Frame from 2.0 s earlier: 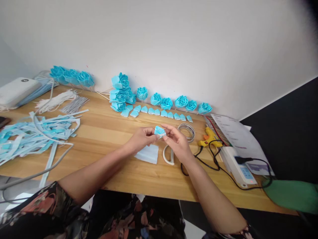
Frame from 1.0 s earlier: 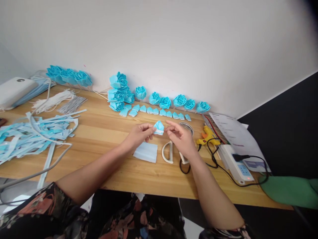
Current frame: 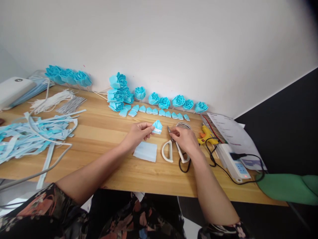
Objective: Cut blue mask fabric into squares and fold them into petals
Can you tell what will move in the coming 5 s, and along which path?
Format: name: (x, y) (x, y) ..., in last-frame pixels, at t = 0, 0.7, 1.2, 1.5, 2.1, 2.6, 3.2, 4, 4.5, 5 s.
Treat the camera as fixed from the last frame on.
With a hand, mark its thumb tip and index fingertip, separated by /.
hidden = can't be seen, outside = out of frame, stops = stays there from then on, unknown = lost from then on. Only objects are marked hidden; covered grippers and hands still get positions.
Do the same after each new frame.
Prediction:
folded blue fabric petal: (157, 127) (159, 131) (159, 134) (158, 133) (157, 131) (157, 130) (162, 134) (158, 131) (157, 132) (156, 129)
left hand: (157, 127)/(155, 131) (158, 128)/(155, 135) (158, 131)/(156, 137) (158, 129)/(155, 136) (158, 127)/(157, 132) (158, 127)/(156, 133) (162, 133)/(158, 139) (161, 134)/(157, 138) (161, 133)/(157, 138) (158, 130)/(157, 135)
right hand: (172, 133)/(170, 132) (175, 126)/(172, 127) (169, 131)/(164, 132) (166, 133)/(161, 133) (164, 134)/(159, 132) (166, 132)/(161, 130) (165, 131)/(165, 121) (166, 132)/(162, 131) (167, 133)/(161, 131) (163, 135)/(157, 131)

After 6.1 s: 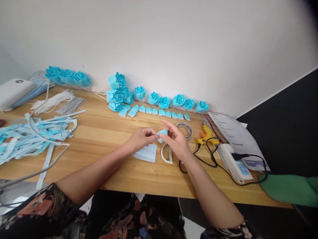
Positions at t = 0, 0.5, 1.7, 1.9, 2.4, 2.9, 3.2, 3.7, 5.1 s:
right hand: (162, 133)/(162, 120) (168, 128)/(165, 120) (161, 135)/(159, 122) (161, 134)/(160, 122) (161, 134)/(160, 123) (161, 134)/(158, 124) (158, 136)/(158, 123) (161, 134)/(160, 121) (163, 133)/(161, 121)

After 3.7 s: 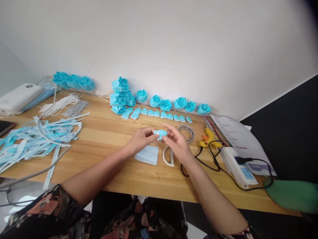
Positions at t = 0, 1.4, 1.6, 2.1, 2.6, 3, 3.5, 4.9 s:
folded blue fabric petal: (160, 134) (162, 137) (162, 138) (163, 139) (162, 141) (162, 139) (162, 140) (160, 141)

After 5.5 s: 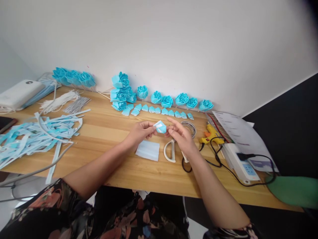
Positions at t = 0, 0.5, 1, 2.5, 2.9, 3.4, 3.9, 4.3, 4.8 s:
folded blue fabric petal: (160, 127) (160, 130) (160, 130) (143, 115) stops
left hand: (158, 128)/(156, 131) (160, 128)/(159, 122) (159, 131)/(159, 126) (132, 110)/(130, 108) (132, 111)/(131, 108) (135, 113)/(134, 110) (142, 118)/(141, 115) (143, 119)/(143, 116) (151, 122)/(152, 120)
right hand: (169, 130)/(166, 118) (164, 134)/(163, 129) (169, 128)/(166, 122) (144, 113)/(147, 108) (145, 111)/(147, 107) (149, 143)/(147, 139) (151, 160)/(148, 156) (187, 138)/(183, 135) (195, 131)/(189, 134)

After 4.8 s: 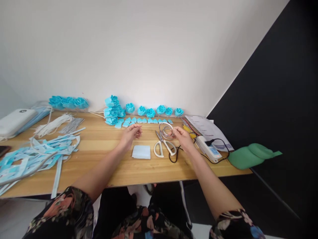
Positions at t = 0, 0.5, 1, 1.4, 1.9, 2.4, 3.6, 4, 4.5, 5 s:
thin white tape roll: (166, 131) (158, 138) (151, 128) (151, 128) (149, 128) (149, 127) (153, 129) (155, 129) (142, 126) (141, 135)
white-handled scissors: (162, 142) (162, 142) (161, 142) (165, 138) (176, 160) (180, 156) (179, 155) (165, 151) (167, 148) (164, 149)
left hand: (141, 128)/(141, 127) (150, 136)/(154, 139) (145, 128)/(146, 134) (145, 127)/(147, 134) (144, 126)/(146, 133) (143, 125)/(146, 132) (147, 128)/(150, 135) (151, 128)/(153, 135) (138, 126)/(140, 133) (137, 139)/(139, 140)
right hand: (172, 130)/(169, 133) (167, 134)/(164, 135) (159, 149)/(164, 141) (164, 143)/(165, 134) (183, 167)/(171, 159) (186, 160)/(176, 153) (186, 159)/(174, 153) (170, 153)/(157, 151) (168, 154)/(164, 145) (159, 117)/(157, 114)

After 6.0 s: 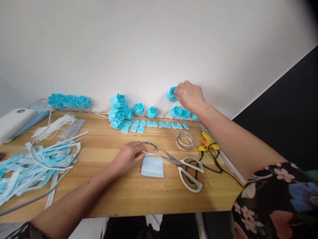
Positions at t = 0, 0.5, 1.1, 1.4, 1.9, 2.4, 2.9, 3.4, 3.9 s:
thin white tape roll: (149, 148) (149, 149) (149, 149) (149, 149) (149, 148) (150, 149) (149, 143) (148, 140) (147, 140)
blue fabric rose on a stick: (172, 94) (171, 99) (168, 106) stops
left hand: (146, 153)/(148, 154) (145, 153)/(148, 154) (145, 154)/(147, 154) (145, 154)/(148, 154) (145, 154)/(147, 154) (145, 154)/(148, 154) (144, 148)/(145, 150) (143, 143)/(144, 149) (143, 142)/(143, 150)
right hand: (176, 96)/(177, 98) (178, 98)/(176, 102) (176, 104)/(174, 105) (177, 106)/(174, 104) (158, 124)/(158, 126) (161, 130)/(161, 132) (180, 150)/(175, 148) (184, 162)/(178, 161) (160, 117)/(159, 117)

